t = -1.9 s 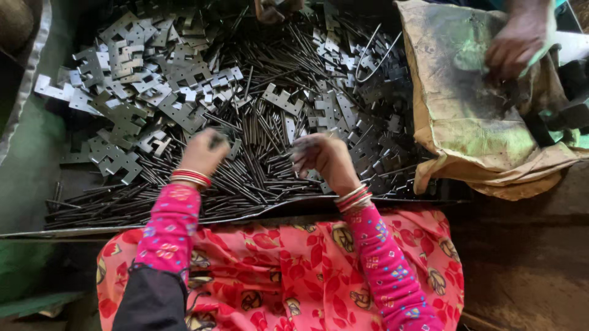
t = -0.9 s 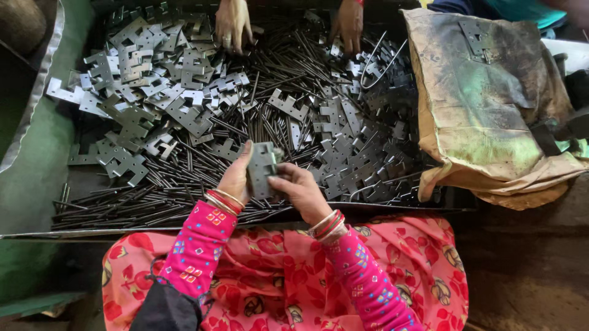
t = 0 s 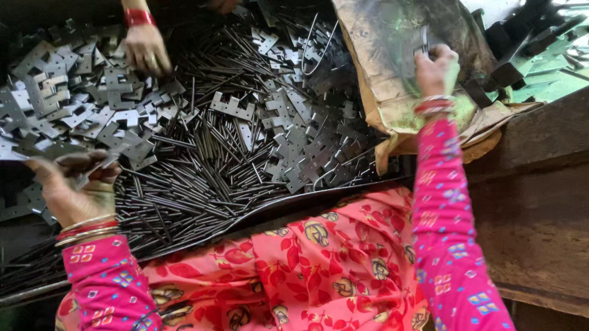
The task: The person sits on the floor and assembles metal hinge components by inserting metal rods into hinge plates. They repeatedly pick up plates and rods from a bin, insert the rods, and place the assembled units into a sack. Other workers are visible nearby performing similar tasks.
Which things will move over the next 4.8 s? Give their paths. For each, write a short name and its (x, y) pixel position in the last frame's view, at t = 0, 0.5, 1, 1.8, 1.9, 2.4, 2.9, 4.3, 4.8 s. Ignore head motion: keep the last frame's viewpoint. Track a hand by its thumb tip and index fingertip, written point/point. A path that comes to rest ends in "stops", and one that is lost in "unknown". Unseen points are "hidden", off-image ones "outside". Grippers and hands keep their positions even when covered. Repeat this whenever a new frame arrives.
notched hinge plate: (427, 46) (421, 65) hidden hidden hidden hidden hidden hidden hidden
notched hinge plate: (78, 164) (109, 187) (150, 158) (140, 181) (155, 184) (182, 186) (219, 177) (389, 61) (389, 61)
notched hinge plate: hidden hidden (259, 150) (241, 148) (228, 150) (197, 177) (231, 168) (403, 60) (403, 60)
notched hinge plate: hidden hidden hidden hidden hidden hidden hidden (108, 182) (188, 147)
thin metal rod: (424, 40) (405, 62) hidden hidden hidden hidden hidden hidden hidden
left hand: (50, 161)/(82, 161) (87, 171)/(95, 163) (172, 158)/(170, 155) (152, 163)/(160, 158) (172, 165)/(177, 162) (170, 164)/(200, 157) (154, 164)/(136, 149) (83, 169)/(87, 164) (180, 152)/(181, 149)
right hand: (419, 50)/(429, 51) (280, 136)/(293, 129) (258, 160)/(263, 149) (251, 153)/(257, 148) (238, 152)/(244, 146) (220, 180)/(221, 165) (239, 176)/(241, 166) (259, 162)/(266, 143) (261, 132)/(267, 130)

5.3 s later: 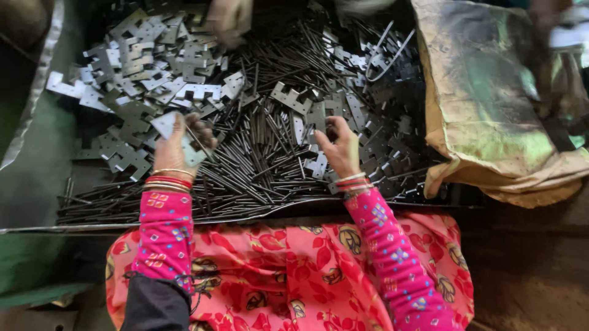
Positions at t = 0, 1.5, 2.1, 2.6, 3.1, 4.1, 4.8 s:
notched hinge plate: (179, 138) (357, 114) (496, 80) hidden hidden hidden hidden
notched hinge plate: (319, 121) (372, 111) (509, 86) hidden hidden hidden hidden
notched hinge plate: hidden (203, 117) (215, 126) (238, 149) (232, 146) (256, 166) (308, 152)
notched hinge plate: hidden hidden hidden (323, 151) (322, 151) (271, 159) (318, 147)
thin metal rod: hidden hidden hidden hidden (262, 151) (263, 163) (313, 135)
left hand: (180, 117)/(195, 121) (152, 110)/(184, 113) (210, 139)/(211, 118) (252, 155)/(241, 152) (245, 148)/(240, 146) (248, 140)/(263, 142) (248, 149)/(263, 150)
right hand: (316, 132)/(324, 122) (374, 131)/(375, 126) (407, 107)/(408, 107) (317, 159)/(335, 159) (315, 160)/(336, 153) (263, 138)/(270, 122) (312, 163)/(314, 154)

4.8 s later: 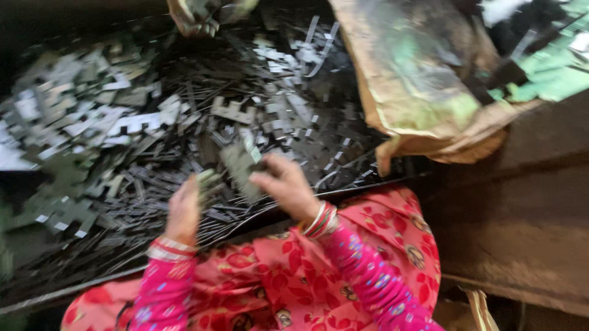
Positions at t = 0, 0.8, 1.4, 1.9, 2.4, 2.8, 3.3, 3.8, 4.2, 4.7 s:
U-shaped wire rake: (342, 168) (342, 168) (308, 144) (193, 213) (146, 200) (136, 222) (146, 215) (185, 162) (199, 194) (262, 153)
notched hinge plate: (239, 168) (425, 66) (425, 66) hidden hidden hidden hidden hidden hidden hidden
notched hinge plate: (251, 160) (436, 65) (436, 65) hidden hidden hidden hidden hidden hidden hidden
thin metal rod: (250, 149) (411, 62) hidden hidden hidden hidden hidden hidden hidden hidden
left hand: (192, 179)/(209, 176) (215, 202)/(205, 194) (217, 198)/(217, 192) (190, 190)/(201, 185) (161, 195)/(167, 188) (26, 252)/(33, 254) (59, 244)/(55, 256) (65, 242)/(60, 253) stops
right hand: (255, 176)/(257, 166) (338, 150)/(337, 149) (330, 153)/(323, 145) (219, 228)/(204, 214) (199, 226)/(184, 200) (158, 200)/(127, 201) (163, 182)/(139, 183) (210, 138)/(189, 133) (236, 167)/(211, 161) (295, 138)/(263, 128)

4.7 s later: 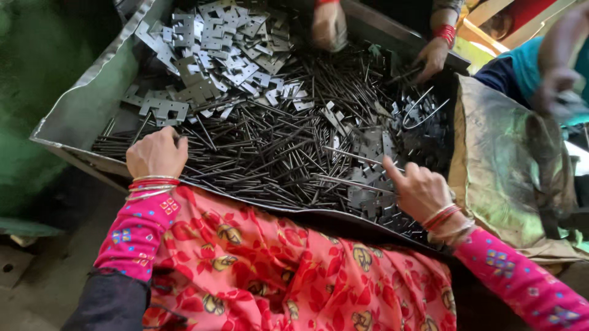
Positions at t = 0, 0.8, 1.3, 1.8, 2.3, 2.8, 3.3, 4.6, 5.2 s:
U-shaped wire rake: (370, 173) (322, 144) (262, 143) (338, 174) (319, 148) (301, 125) (286, 103) (219, 116) (277, 161)
right hand: (401, 180)/(383, 155) (356, 155)/(342, 129) (286, 153)/(288, 132) (370, 198)/(365, 171) (242, 46)/(246, 31) (258, 106)/(260, 79) (304, 120)/(306, 93) (239, 131)/(238, 105) (306, 195)/(303, 166)

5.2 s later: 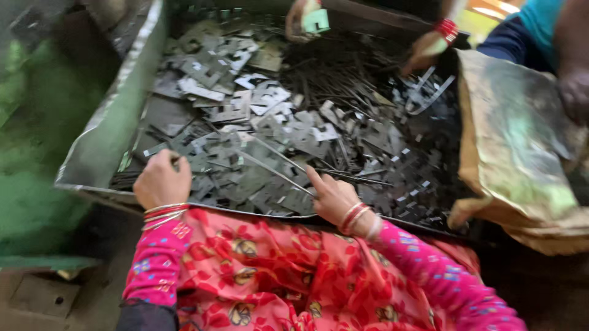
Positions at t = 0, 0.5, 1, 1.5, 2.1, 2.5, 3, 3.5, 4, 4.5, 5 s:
U-shaped wire rake: (283, 169) (319, 152) (490, 199) hidden hidden hidden hidden (213, 150) (239, 161) stops
notched hinge plate: hidden hidden hidden hidden hidden hidden hidden hidden hidden (311, 150) (358, 173)
left hand: (184, 157)/(176, 159) (291, 165)/(305, 163) (429, 191)/(450, 185) (408, 195)/(415, 189) (408, 202)/(416, 194) (359, 174)/(355, 168) (318, 175)/(315, 156) (218, 172)/(188, 166) (325, 154)/(324, 156) (292, 153)/(302, 142) (351, 178)/(350, 171)
right hand: (317, 198)/(309, 170) (322, 179)/(312, 183) (472, 219)/(497, 213) (400, 171)/(414, 164) (447, 198)/(470, 193) (416, 159)/(427, 161) (407, 184)/(419, 174) (366, 204)/(380, 185) (370, 203)/(381, 186) (365, 205)/(373, 182) (414, 183)/(417, 175)

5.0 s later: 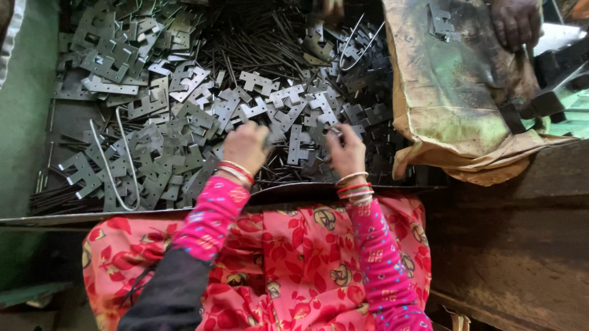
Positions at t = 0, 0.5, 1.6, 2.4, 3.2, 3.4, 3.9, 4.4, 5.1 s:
notched hinge plate: (265, 140) (214, 127) (286, 148) (447, 74) stops
notched hinge plate: (331, 136) (317, 136) (298, 142) (457, 77) stops
notched hinge plate: hidden hidden hidden (197, 164) (226, 130) (229, 157) (241, 167) (300, 149) (478, 70)
notched hinge plate: hidden hidden hidden hidden (330, 140) (304, 138) (256, 165) (312, 143) (489, 71)
thin metal rod: hidden (239, 133) (301, 137) hidden hidden hidden hidden hidden hidden
thin metal rod: hidden hidden hidden hidden (251, 151) (246, 161) (279, 148) (313, 135) hidden
left hand: (267, 145)/(264, 139) (225, 120)/(231, 122) (217, 164)/(200, 155) (180, 154)/(190, 148) (241, 131)/(247, 131) (235, 143)/(248, 144) (236, 147)/(260, 148) (172, 148)/(151, 149) (166, 127)/(169, 121)
right hand: (329, 136)/(331, 127) (323, 133)/(327, 130) (296, 152)/(296, 144) (381, 109)/(391, 97) (344, 123)/(343, 125) (327, 128)/(330, 125) (268, 176)/(275, 158) (315, 149)/(316, 140) (476, 71)/(506, 64)

